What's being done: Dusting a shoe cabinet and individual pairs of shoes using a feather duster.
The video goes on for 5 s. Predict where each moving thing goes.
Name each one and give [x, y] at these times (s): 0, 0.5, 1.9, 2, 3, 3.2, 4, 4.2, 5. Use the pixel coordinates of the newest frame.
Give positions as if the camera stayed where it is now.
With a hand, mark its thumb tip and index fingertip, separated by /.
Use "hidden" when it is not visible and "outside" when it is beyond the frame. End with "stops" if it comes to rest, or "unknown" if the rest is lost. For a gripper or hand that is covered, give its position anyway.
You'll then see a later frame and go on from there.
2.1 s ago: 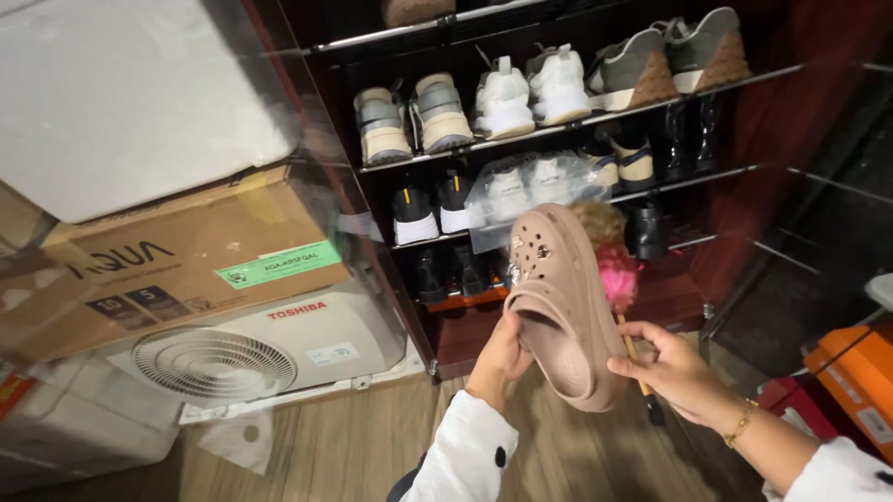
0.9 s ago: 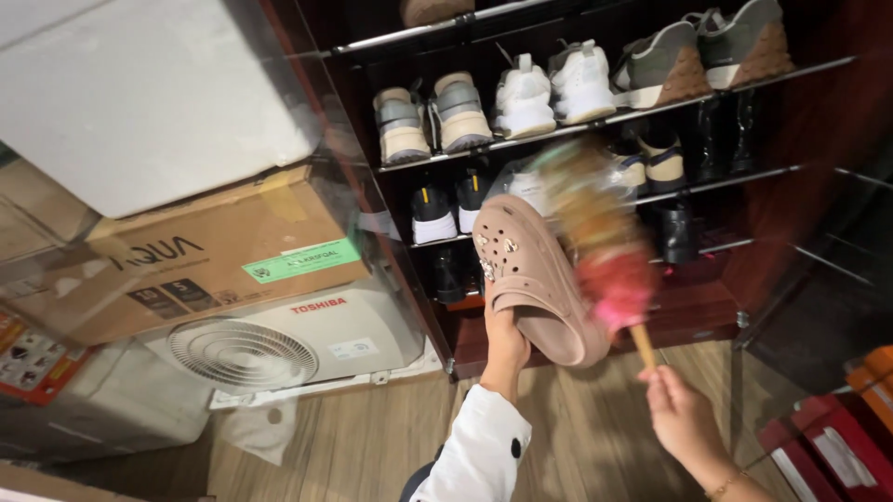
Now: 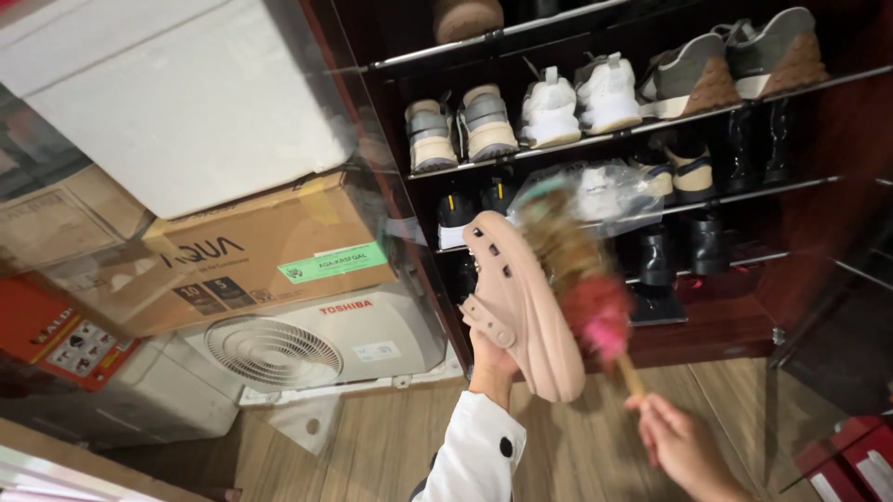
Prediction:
pink clog with charms: [523, 307] [537, 306] [552, 316] [581, 330] [607, 338] [535, 295] [556, 306] [556, 309] [562, 314]
multicolored feather duster: [589, 297] [656, 281] [721, 265] [698, 272] [692, 247] [696, 253] [630, 321] [623, 333] [628, 326]
left hand: [480, 297]/[508, 278] [517, 308]/[495, 284] [528, 323]/[530, 300] [555, 333]/[556, 308] [571, 326]/[611, 329] [499, 295]/[542, 280] [534, 313]/[560, 301] [539, 323]/[563, 308] [543, 317]/[563, 307]
right hand: [643, 409]/[628, 413] [661, 403]/[649, 395] [703, 386]/[706, 388] [658, 399]/[669, 377] [667, 384]/[666, 378] [717, 386]/[713, 364] [708, 395]/[713, 386] [698, 423]/[681, 427] [687, 403]/[686, 401]

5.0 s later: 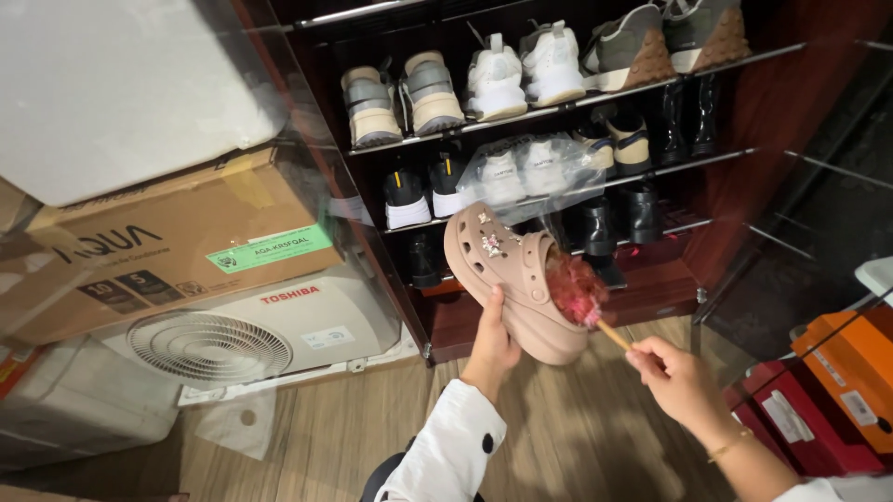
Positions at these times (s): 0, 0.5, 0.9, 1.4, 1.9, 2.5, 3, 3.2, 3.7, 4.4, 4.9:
pink clog with charms: [513, 283] [496, 278] [512, 294] [502, 293] [495, 284] [509, 287] [502, 285] [460, 281] [446, 275] [445, 282] [441, 270]
multicolored feather duster: [576, 290] [563, 325] [580, 281] [576, 288] [564, 283] [570, 289] [572, 292] [541, 321] [568, 318] [619, 290] [565, 314]
left hand: [496, 288]/[514, 276] [476, 288]/[500, 274] [493, 290]/[516, 281] [487, 290]/[508, 284] [477, 290]/[500, 279] [489, 293]/[512, 284] [484, 292]/[501, 280] [446, 285]/[469, 275] [419, 283]/[448, 265] [407, 277]/[460, 259] [423, 286]/[451, 266]
right hand: [631, 357]/[631, 355] [642, 384]/[635, 395] [659, 337]/[665, 333] [672, 332]/[671, 328] [642, 336]/[644, 335] [628, 348]/[631, 354] [633, 346]/[637, 349] [618, 378]/[617, 382] [664, 357]/[665, 366] [705, 350]/[707, 343] [657, 372]/[661, 373]

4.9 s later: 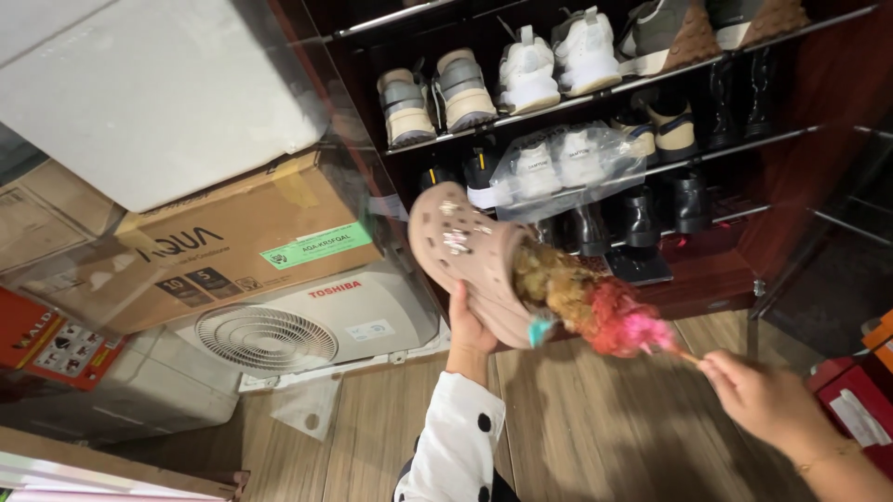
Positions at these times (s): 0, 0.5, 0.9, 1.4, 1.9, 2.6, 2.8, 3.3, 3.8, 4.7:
pink clog with charms: [474, 265] [495, 273] [515, 277] [538, 249] [539, 253] [536, 250] [537, 255] [530, 259] [621, 290] [558, 258]
multicolored feather duster: [603, 311] [616, 335] [777, 236] [696, 214] [619, 245] [620, 264] [650, 237] [621, 244] [663, 214] [748, 216]
left hand: [457, 280]/[485, 261] [465, 280]/[502, 264] [492, 288]/[516, 273] [558, 284]/[492, 243] [569, 289]/[504, 246] [564, 291]/[498, 245] [563, 280]/[497, 256] [527, 264]/[518, 247] [570, 278]/[604, 276] [535, 271]/[547, 259]
right hand: [702, 374]/[707, 375] [707, 373]/[721, 380] [780, 348]/[773, 352] [709, 340]/[688, 339] [685, 350]/[676, 346] [683, 352]/[673, 351] [694, 347]/[686, 346] [694, 341]/[687, 338] [668, 338]/[649, 316] [724, 343]/[713, 332]

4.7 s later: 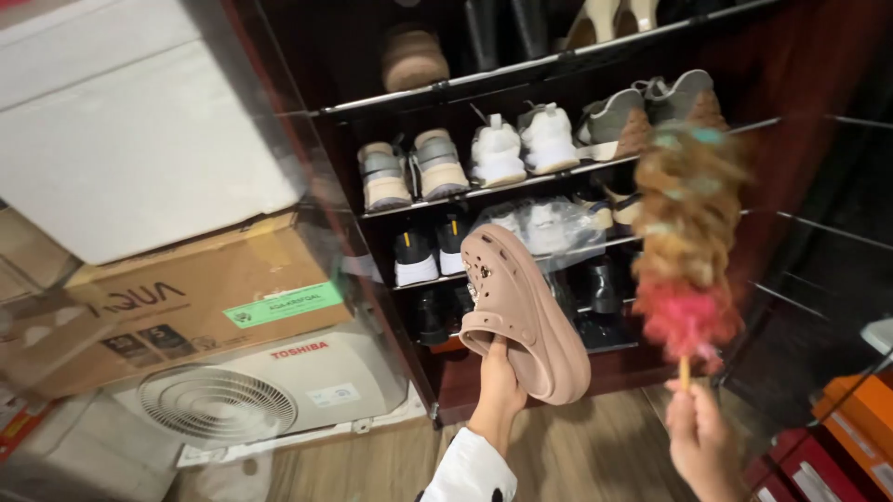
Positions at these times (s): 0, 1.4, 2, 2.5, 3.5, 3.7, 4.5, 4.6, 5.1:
pink clog with charms: [523, 314] [487, 319] [471, 297] [458, 316] [442, 332] [444, 336] [458, 337] [460, 338] [464, 346]
multicolored feather duster: [687, 279] [597, 298] [573, 318] [567, 242] [353, 78] [329, 3] outside outside outside
left hand: [502, 326]/[513, 314] [484, 312]/[514, 304] [460, 320]/[469, 304] [458, 347]/[463, 323] [428, 349]/[449, 332] [430, 356]/[451, 338] [444, 354]/[464, 339] [445, 353]/[462, 339] [450, 361]/[467, 348]
right hand: [677, 397]/[667, 387] [631, 406]/[616, 399] [641, 403]/[633, 400] [647, 358]/[641, 325] [354, 50]/[365, 54] [338, 20]/[349, 30] [432, 0]/outside outside outside

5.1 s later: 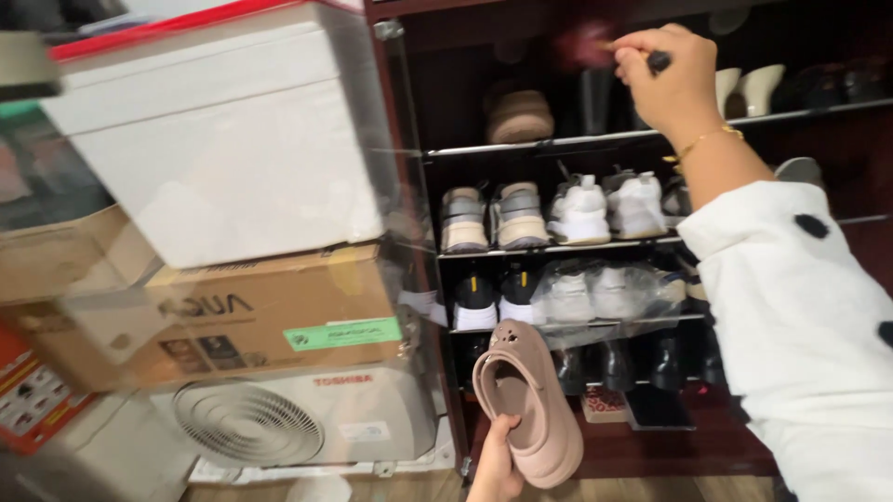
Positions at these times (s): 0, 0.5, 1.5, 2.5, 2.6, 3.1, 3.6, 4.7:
pink clog with charms: [527, 402] [520, 404] [528, 384] [497, 379] [501, 378] [506, 381] [495, 385] [507, 383]
multicolored feather duster: [586, 46] [786, 36] [859, 80] outside outside [749, 39] [705, 50] [462, 142]
left hand: [513, 416]/[528, 403] [508, 422]/[515, 409] [518, 409]/[525, 397] [486, 409]/[491, 395] [490, 408]/[494, 391] [497, 409]/[510, 392] [486, 412]/[497, 395] [491, 410]/[495, 390]
right hand: [624, 54]/[618, 49] [879, 56]/[874, 45] outside outside outside [825, 56]/[825, 53] [782, 43]/[772, 62] [474, 113]/[475, 117]

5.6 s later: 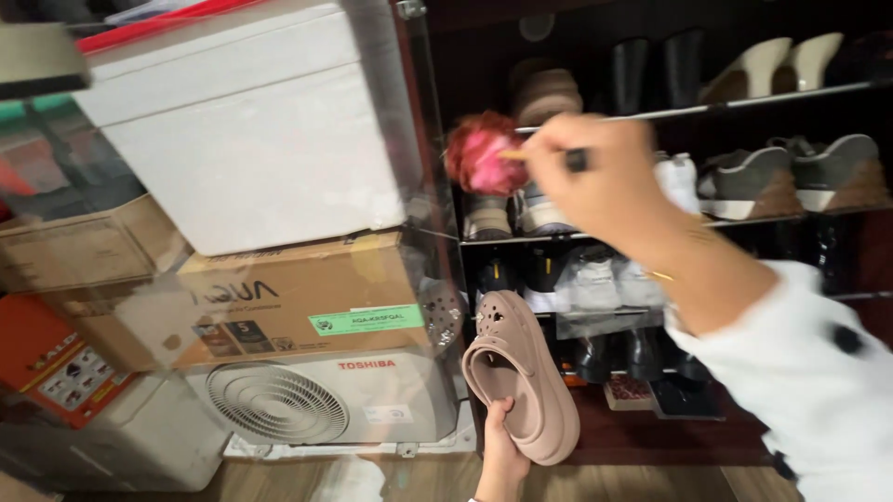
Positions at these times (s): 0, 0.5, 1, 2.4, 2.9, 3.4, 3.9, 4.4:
pink clog with charms: [520, 376] [534, 383] stops
multicolored feather duster: [484, 153] [607, 147] [731, 132] [533, 122] [476, 87] [468, 87] [514, 106] [484, 108]
left hand: [507, 400]/[515, 383] [520, 403]/[523, 383] [522, 405]/[527, 387] [516, 389]/[533, 378] [522, 392]/[541, 381] [522, 392]/[538, 378] [520, 391]/[536, 379] [522, 394]/[528, 377]
right hand: [534, 149]/[528, 152] [616, 138]/[621, 137] [780, 108]/[777, 110] [640, 58]/[640, 85] [507, 68]/[509, 72] [478, 85]/[488, 92] [522, 67]/[530, 70] [502, 93]/[506, 100]

